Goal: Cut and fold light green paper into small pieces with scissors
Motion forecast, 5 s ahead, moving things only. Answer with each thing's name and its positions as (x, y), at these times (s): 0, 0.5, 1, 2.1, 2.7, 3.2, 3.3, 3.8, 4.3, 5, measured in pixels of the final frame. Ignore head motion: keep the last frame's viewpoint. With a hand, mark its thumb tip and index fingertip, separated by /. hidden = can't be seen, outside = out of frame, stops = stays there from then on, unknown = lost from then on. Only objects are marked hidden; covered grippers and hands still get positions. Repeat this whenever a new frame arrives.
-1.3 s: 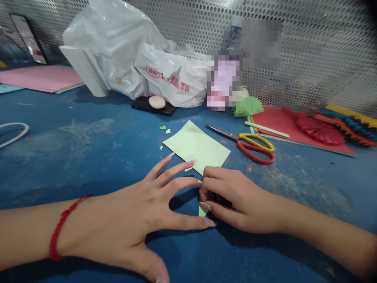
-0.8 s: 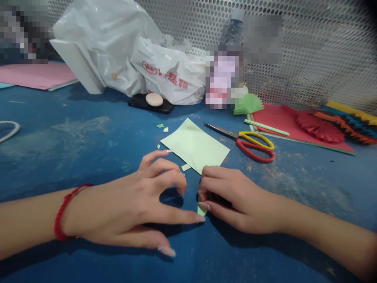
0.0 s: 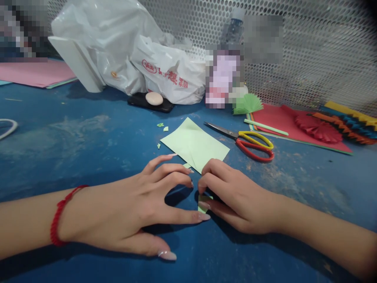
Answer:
small light green paper piece: (204, 206) (205, 202) (203, 204) (203, 208) (204, 226) (223, 173) (223, 169) (218, 160) (211, 154) (210, 147)
left hand: (170, 256)/(205, 220) (169, 252)/(205, 218) (172, 244)/(205, 220) (170, 240)/(204, 228) (174, 218)/(203, 215) (230, 174)/(208, 174) (227, 175)/(206, 175) (221, 159)/(209, 168) (219, 152)/(205, 164) (212, 152)/(209, 150)
right hand: (205, 204)/(200, 199) (201, 206)/(190, 186) (200, 192)/(192, 169) (202, 202)/(194, 162) (204, 232)/(213, 209) (224, 169)/(243, 164) (226, 168)/(237, 160) (217, 169)/(219, 146) (252, 144)/(255, 141) (246, 151)/(249, 144)

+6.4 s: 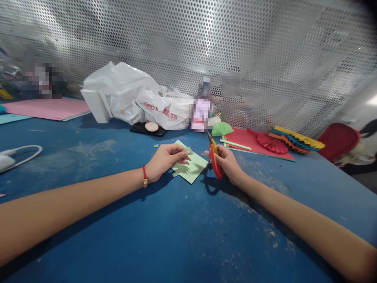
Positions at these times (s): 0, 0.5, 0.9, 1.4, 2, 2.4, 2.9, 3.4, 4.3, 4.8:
small light green paper piece: (187, 151) (188, 150) (188, 149) (189, 147) (183, 141) stops
scissors with red and yellow handles: (213, 152) (219, 149) (214, 155) (217, 152) (213, 155) (209, 158) stops
left hand: (193, 154)/(190, 156) (194, 152)/(186, 156) (193, 150)/(185, 156) (189, 150)/(190, 151) (184, 143)/(180, 143) (183, 144)/(179, 143) stops
right hand: (207, 153)/(212, 155) (211, 151)/(220, 160) (203, 159)/(214, 166) (209, 151)/(216, 161) (205, 160)/(217, 169) (199, 166)/(216, 171) (199, 167)/(216, 172) (197, 168)/(218, 172) (197, 168)/(213, 174) (197, 169)/(215, 174)

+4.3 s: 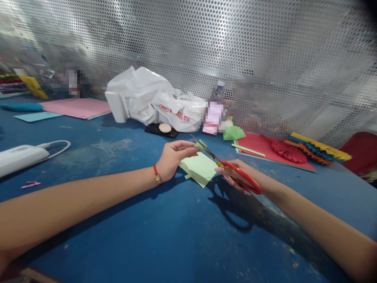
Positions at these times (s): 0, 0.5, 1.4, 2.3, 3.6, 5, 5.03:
small light green paper piece: (200, 145) (200, 145) (200, 146) (199, 147) (202, 153) (207, 181) (207, 181)
scissors with red and yellow handles: (223, 164) (223, 163) (223, 163) (223, 165) (228, 153) (232, 157) (232, 157)
left hand: (199, 148)/(195, 146) (199, 149)/(195, 146) (199, 148)/(195, 146) (199, 149)/(195, 146) (204, 153)/(203, 151) (209, 180)/(218, 165) (209, 179)/(217, 165)
right hand: (212, 171)/(228, 179) (212, 172)/(230, 179) (212, 172)/(230, 179) (213, 173)/(231, 181) (233, 158)/(234, 156) (218, 181)/(210, 182) (218, 181)/(210, 182)

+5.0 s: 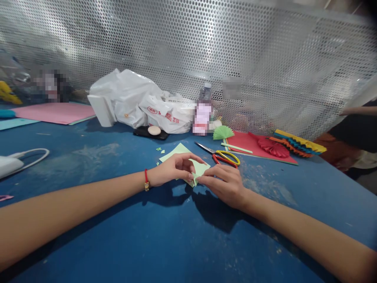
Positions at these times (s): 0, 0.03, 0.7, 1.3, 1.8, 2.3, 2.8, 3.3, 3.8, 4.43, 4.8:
left hand: (196, 179)/(205, 164) (196, 179)/(205, 165) (198, 175)/(204, 157) (196, 176)/(204, 165) (199, 181)/(205, 166) (199, 177)/(207, 161) (199, 177)/(209, 159) (198, 179)/(212, 165) (196, 177)/(214, 177) (198, 180)/(214, 173) (200, 182)/(215, 170)
right hand: (205, 179)/(198, 181) (205, 179)/(198, 181) (203, 178)/(197, 178) (198, 178)/(198, 180) (198, 179)/(200, 180) (199, 179)/(202, 176) (199, 177)/(203, 179) (196, 182)/(204, 185) (200, 180)/(208, 187) (197, 183)/(197, 185) (201, 183)/(203, 189)

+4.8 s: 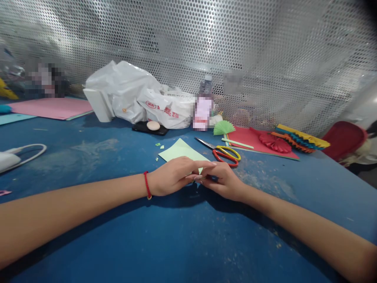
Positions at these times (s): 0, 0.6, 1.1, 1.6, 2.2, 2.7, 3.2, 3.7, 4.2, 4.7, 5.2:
left hand: (199, 177)/(215, 166) (198, 166)/(206, 149) (200, 166)/(208, 151) (195, 174)/(208, 152) (196, 177)/(205, 149) (198, 176)/(205, 150) (197, 177)/(206, 152) (198, 169)/(204, 146) (197, 183)/(214, 184) (199, 177)/(199, 176) (203, 186)/(197, 186)
right hand: (200, 178)/(202, 185) (197, 179)/(198, 181) (200, 177)/(195, 176) (202, 175)/(196, 177) (199, 174)/(198, 175) (198, 174)/(200, 173) (197, 175)/(199, 174) (198, 175)/(199, 176) (194, 185)/(201, 189) (206, 173)/(216, 183) (200, 182)/(210, 191)

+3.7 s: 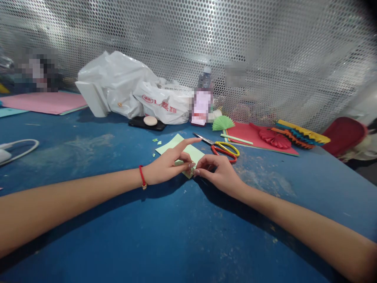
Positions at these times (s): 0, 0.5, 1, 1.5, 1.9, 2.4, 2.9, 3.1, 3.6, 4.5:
small light green paper piece: (193, 168) (195, 169) (197, 170) (195, 178) (194, 178) (193, 175) (193, 179) (191, 176) (193, 175) (186, 153)
left hand: (195, 165)/(202, 142) (194, 180)/(211, 180) (196, 173)/(196, 172) (199, 182)/(193, 183) (198, 179)/(194, 182) (199, 177)/(196, 179) (197, 181)/(190, 183) (194, 178)/(189, 181) (197, 179)/(193, 177) (192, 152)/(184, 155)
right hand: (195, 171)/(197, 172) (190, 181)/(198, 186) (202, 169)/(213, 179) (196, 178)/(207, 188) (197, 177)/(203, 186) (195, 174)/(201, 182) (193, 178)/(198, 181) (194, 177)/(197, 183) (197, 170)/(202, 179) (220, 156)/(226, 156)

